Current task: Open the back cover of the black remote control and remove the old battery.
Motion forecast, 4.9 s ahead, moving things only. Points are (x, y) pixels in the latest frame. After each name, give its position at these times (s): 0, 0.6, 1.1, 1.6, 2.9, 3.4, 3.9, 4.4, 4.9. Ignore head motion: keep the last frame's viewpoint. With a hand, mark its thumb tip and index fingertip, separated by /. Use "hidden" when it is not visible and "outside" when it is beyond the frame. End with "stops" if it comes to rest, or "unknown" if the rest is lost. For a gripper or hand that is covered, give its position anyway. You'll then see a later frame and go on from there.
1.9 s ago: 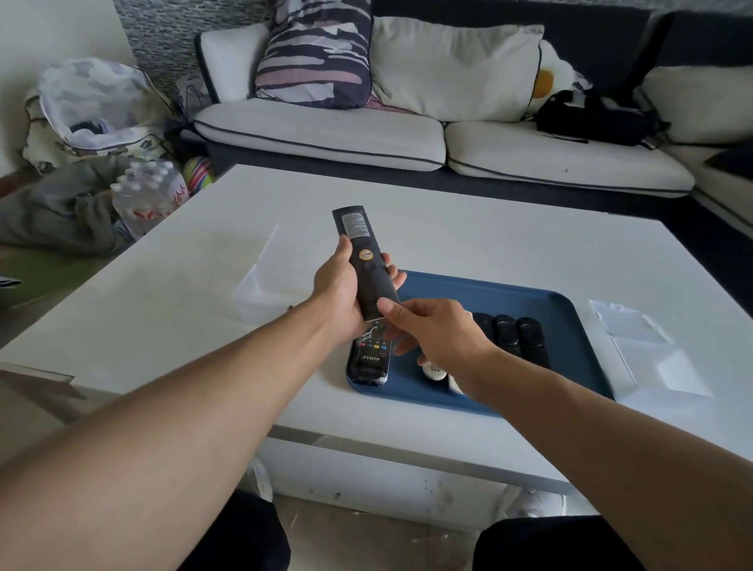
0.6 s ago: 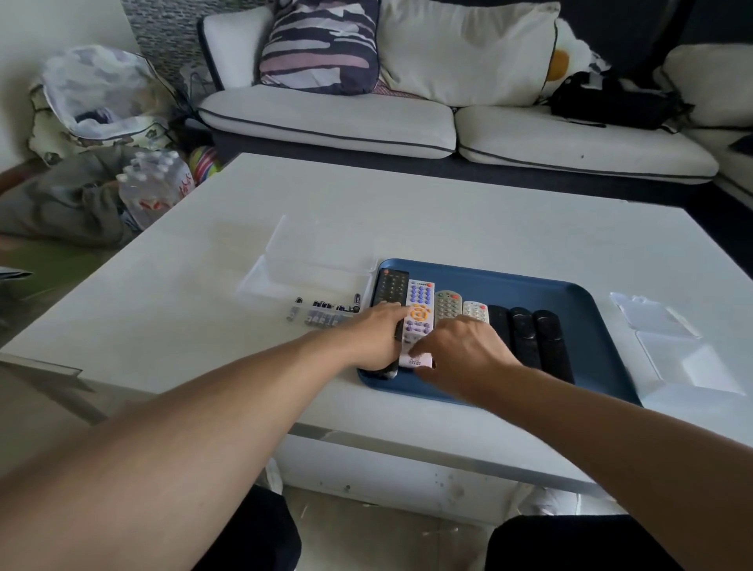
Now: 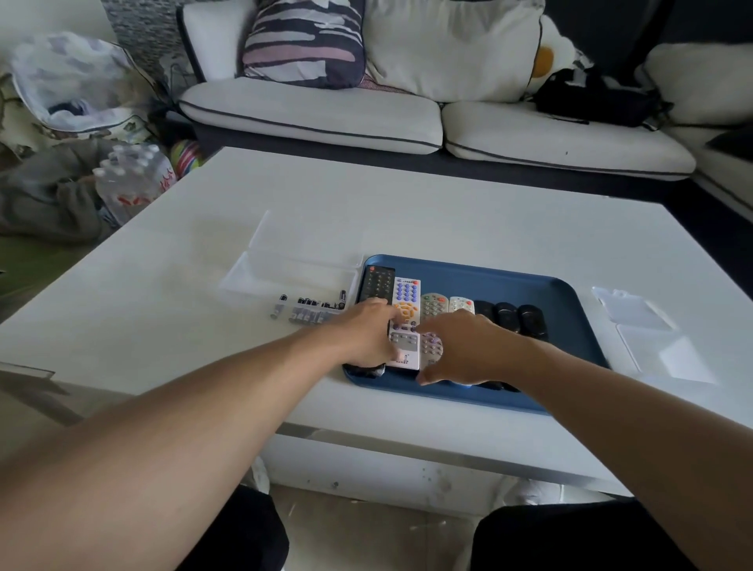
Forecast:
rounded gray remote with black back: (433, 333) (433, 340) (435, 332) (433, 346) (433, 286) (403, 270) (409, 286) (385, 285) (392, 276)
black battery cover with white label: hidden hidden hidden hidden hidden (403, 292) (402, 312) (432, 355) (417, 376)
left hand: (398, 352)/(403, 318) (401, 348)/(403, 321) (407, 349)/(404, 318) (402, 346)/(402, 323) (440, 297)/(444, 300) (402, 263)/(422, 278) (405, 272)/(422, 300) (380, 265)/(395, 288) (380, 265)/(404, 278)
right hand: (417, 377)/(414, 326) (405, 390)/(433, 328) (417, 374)/(433, 329) (426, 320)/(434, 317) (447, 217)/(444, 250) (413, 272)/(410, 261) (404, 296)/(422, 282) (428, 362)/(443, 348) (416, 381)/(437, 368)

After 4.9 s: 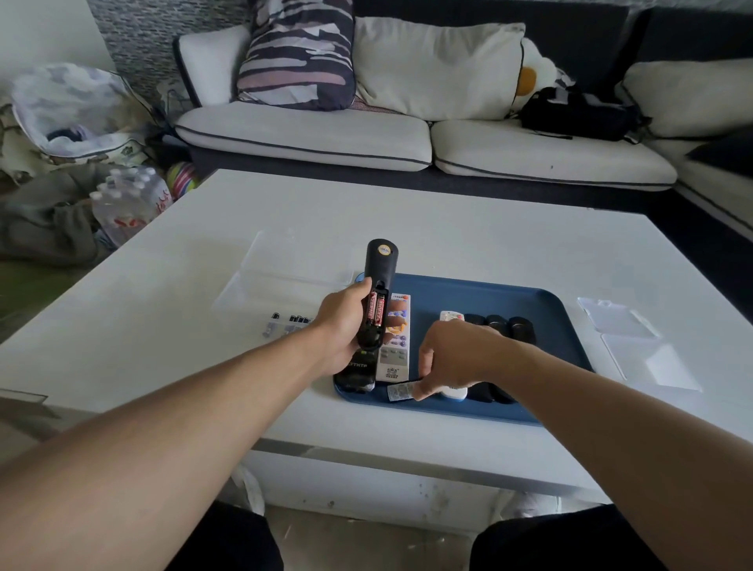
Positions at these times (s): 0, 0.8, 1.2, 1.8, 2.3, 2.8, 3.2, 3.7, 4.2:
rounded gray remote with black back: (376, 294) (391, 299) (395, 308) (402, 298) (387, 296) (392, 303) stops
copper and black battery: (380, 308) (395, 318) (399, 327) (402, 325) (426, 311) (410, 314) (420, 316) (433, 318) (446, 320)
copper and black battery: (372, 306) (384, 318) (391, 325) (388, 318) (385, 313) (381, 320) (378, 320) (374, 320) (449, 326)
left hand: (368, 283)/(392, 295) (379, 267)/(418, 286) (389, 273)/(428, 299) (395, 294)/(422, 295) (373, 288)/(396, 298) (381, 294)/(398, 309) (380, 311)/(379, 319) (377, 302)/(396, 315) (380, 297)/(397, 315)
right hand: (406, 396)/(426, 382) (395, 309)/(388, 308) (398, 303)/(396, 307) (399, 310)/(406, 315) (408, 294)/(400, 299) (387, 326)/(385, 323) (386, 329)/(381, 324) (385, 333)/(369, 321) (422, 306)/(409, 311)

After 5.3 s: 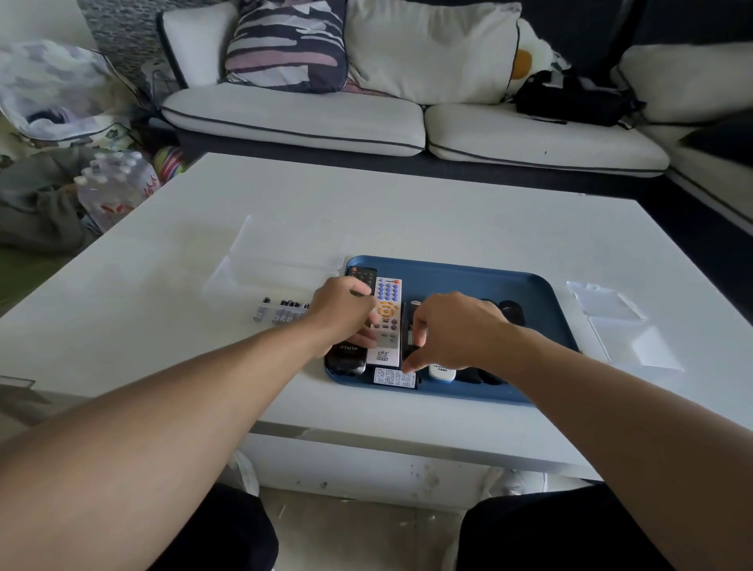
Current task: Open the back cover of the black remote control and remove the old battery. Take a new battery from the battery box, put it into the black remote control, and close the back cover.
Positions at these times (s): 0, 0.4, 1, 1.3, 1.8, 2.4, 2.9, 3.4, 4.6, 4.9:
copper and black battery: hidden hidden hidden hidden (429, 282) (657, 295) (651, 339) (635, 357) hidden hidden
copper and black battery: hidden hidden hidden hidden (436, 281) (665, 297) (659, 338) (644, 357) hidden hidden
large clear plastic battery box: (273, 286) (273, 286) (273, 286) (273, 286) (273, 286) (273, 286) (273, 286) (273, 286) (282, 290) (287, 271)
left hand: (374, 301)/(374, 296) (379, 305)/(380, 305) (318, 260)/(327, 254) (246, 276)/(252, 276) (307, 257)/(295, 244) (589, 346)/(568, 276) (623, 377)/(599, 278) (618, 378)/(594, 286) (218, 288)/(206, 295) (217, 257)/(223, 252)
right hand: (396, 369)/(420, 344) (400, 387)/(416, 363) (406, 347)/(390, 341) (374, 320)/(364, 319) (425, 292)/(422, 288) (638, 304)/(624, 290) (635, 353)/(623, 340) (639, 354)/(631, 350) (332, 282)/(300, 282) (310, 286)/(268, 277)

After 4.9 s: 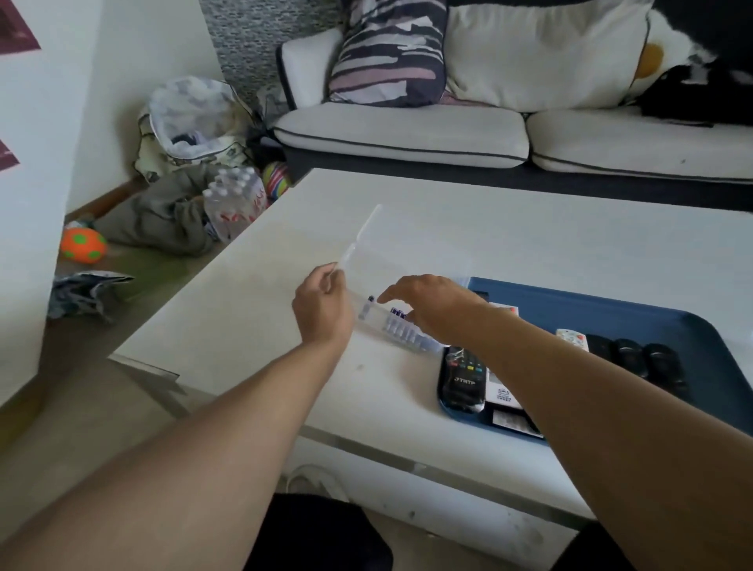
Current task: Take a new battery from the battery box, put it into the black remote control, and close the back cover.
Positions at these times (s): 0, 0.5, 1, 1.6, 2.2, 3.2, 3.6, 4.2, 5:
rounded gray remote with black back: (541, 384) (541, 384) (541, 384) (541, 384) (539, 378) (552, 287) (546, 258) (557, 269) (537, 271)
black battery: hidden hidden (378, 288) hidden hidden hidden (628, 270) (601, 251) (549, 294)
black battery: hidden hidden (385, 288) hidden hidden hidden (630, 292) (617, 263) hidden
large clear plastic battery box: (398, 291) (398, 291) (389, 308) (396, 310) (380, 304) stops
left hand: (335, 274)/(338, 269) (337, 270)/(337, 263) (323, 294)/(328, 294) (359, 271)/(343, 264) (459, 282)/(464, 279) (561, 275)/(577, 309) (558, 260)/(566, 269) (561, 259)/(580, 276) (534, 258)/(562, 276)
right hand: (421, 308)/(379, 295) (404, 309)/(381, 309) (386, 293)/(379, 289) (551, 337)/(540, 348) (537, 432)/(560, 401) (564, 339)/(575, 321) (612, 268)/(593, 254) (606, 228)/(590, 241) (551, 271)/(554, 266)

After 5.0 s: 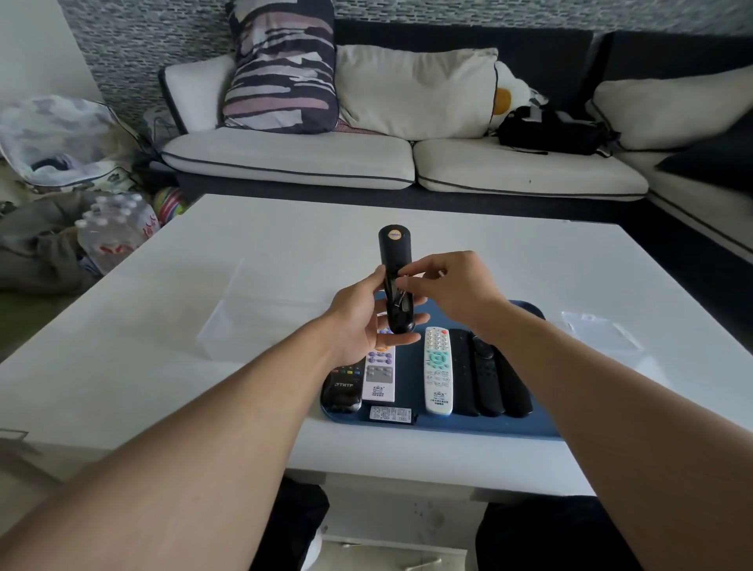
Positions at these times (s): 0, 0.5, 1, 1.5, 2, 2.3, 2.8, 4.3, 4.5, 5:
rounded gray remote with black back: (398, 279) (400, 280) (375, 275) (380, 270) (380, 278) (401, 287) (377, 291) (398, 301) (403, 298) (407, 294)
black battery cover with white label: (392, 414) (392, 414) (392, 414) (392, 414) (392, 414) (392, 414) (392, 414) (412, 310) (405, 311) (405, 315)
black battery: (400, 298) (402, 300) (381, 294) (386, 289) (384, 296) (401, 303) (381, 310) hidden hidden hidden
black battery: hidden hidden (434, 260) (413, 276) (394, 295) (408, 302) (388, 309) hidden hidden hidden
left hand: (387, 268)/(413, 282) (402, 277)/(418, 294) (376, 276)/(390, 279) (386, 277)/(396, 278) (387, 286)/(395, 287) (405, 296)/(412, 294) (387, 300)/(388, 301) (405, 294)/(412, 306) (394, 286)/(413, 305) (397, 275)/(420, 303)
right hand: (399, 279)/(402, 274) (389, 294)/(415, 277) (422, 261)/(429, 258) (407, 287)/(418, 278) (402, 301)/(399, 293) (407, 318)/(426, 302) (406, 331)/(414, 340) (412, 298)/(419, 284) (405, 293)/(415, 284) (401, 299)/(430, 282)

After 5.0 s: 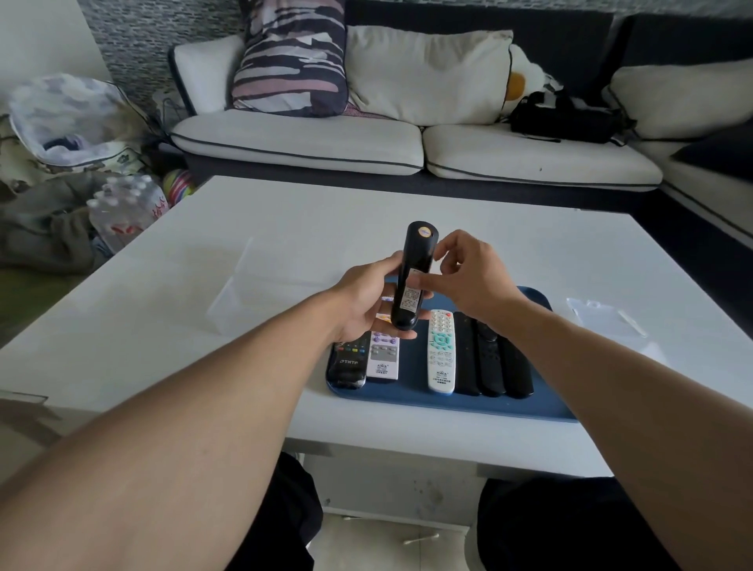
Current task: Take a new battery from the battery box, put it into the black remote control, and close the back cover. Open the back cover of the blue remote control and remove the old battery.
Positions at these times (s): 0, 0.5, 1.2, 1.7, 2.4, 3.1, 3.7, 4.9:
rounded gray remote with black back: (413, 274) (401, 280) (424, 301) (416, 328) (416, 343) stops
left hand: (403, 255)/(425, 284) (416, 275)/(415, 283) (380, 297)/(395, 299) (371, 339)/(382, 341) (371, 338)/(386, 328) (371, 338)/(383, 329) (400, 343)/(403, 314) (458, 360)/(439, 305)
right hand: (407, 278)/(436, 263) (430, 250)/(434, 266) (405, 307)/(425, 312) (402, 349)/(427, 322) (403, 362)/(408, 342) (409, 367)/(418, 342) (422, 326)/(430, 311) (446, 291)/(451, 300)

